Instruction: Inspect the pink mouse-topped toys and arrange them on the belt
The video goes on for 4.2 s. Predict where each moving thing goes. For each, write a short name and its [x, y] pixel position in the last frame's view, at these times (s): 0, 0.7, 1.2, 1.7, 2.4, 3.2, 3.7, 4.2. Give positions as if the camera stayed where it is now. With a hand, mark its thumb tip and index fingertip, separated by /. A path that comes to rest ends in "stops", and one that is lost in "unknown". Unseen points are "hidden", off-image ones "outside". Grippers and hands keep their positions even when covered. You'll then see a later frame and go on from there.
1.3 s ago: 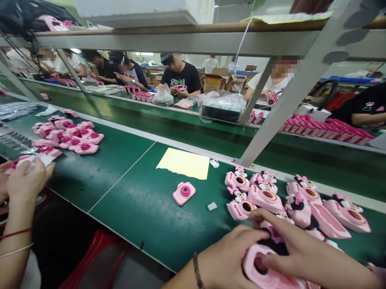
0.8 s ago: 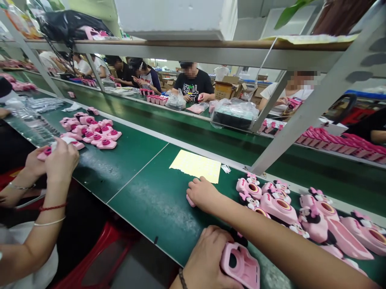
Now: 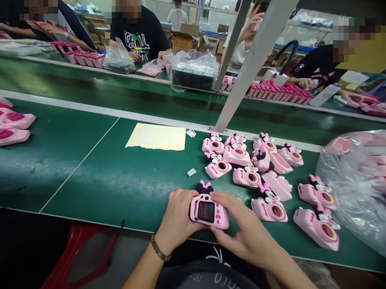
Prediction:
pink toy camera: [210, 213] [211, 215] [207, 213] [207, 207] [207, 212] [207, 206] [225, 206] [252, 208]
pink mouse-topped camera case: [199, 205] [199, 208] [196, 206] [197, 204] [200, 206] [212, 200] [227, 199] [252, 200]
left hand: [210, 220]/[200, 200] [213, 229]/[202, 201] [212, 230]/[202, 199] [213, 226]/[201, 198] [213, 227]/[202, 199] [216, 223]/[206, 189] [227, 220]/[224, 189] [255, 228]/[251, 194]
right hand: [218, 223]/[211, 199] [221, 226]/[204, 201] [220, 224]/[203, 199] [222, 222]/[206, 207] [218, 223]/[210, 195] [217, 213]/[220, 205] [240, 211]/[235, 195] [260, 227]/[258, 197]

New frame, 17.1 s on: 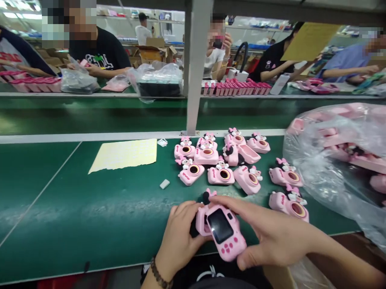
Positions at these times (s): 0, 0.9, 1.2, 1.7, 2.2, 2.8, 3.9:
pink mouse-topped camera case: [204, 218] [206, 216] [205, 217] [211, 218] [214, 217] [216, 218] [220, 200]
pink toy camera: [225, 232] [215, 227] [213, 227] [212, 226] [207, 224] [206, 226] [216, 208]
left hand: [211, 233]/[205, 209] [207, 230]/[204, 208] [213, 237]/[203, 210] [208, 231]/[205, 209] [221, 240]/[207, 205] [220, 241]/[205, 206] [214, 218]/[215, 191]
right hand: [239, 264]/[213, 197] [220, 233]/[206, 211] [224, 242]/[206, 213] [225, 241]/[215, 203] [221, 232]/[222, 221] [220, 238]/[221, 214] [233, 200]/[227, 188]

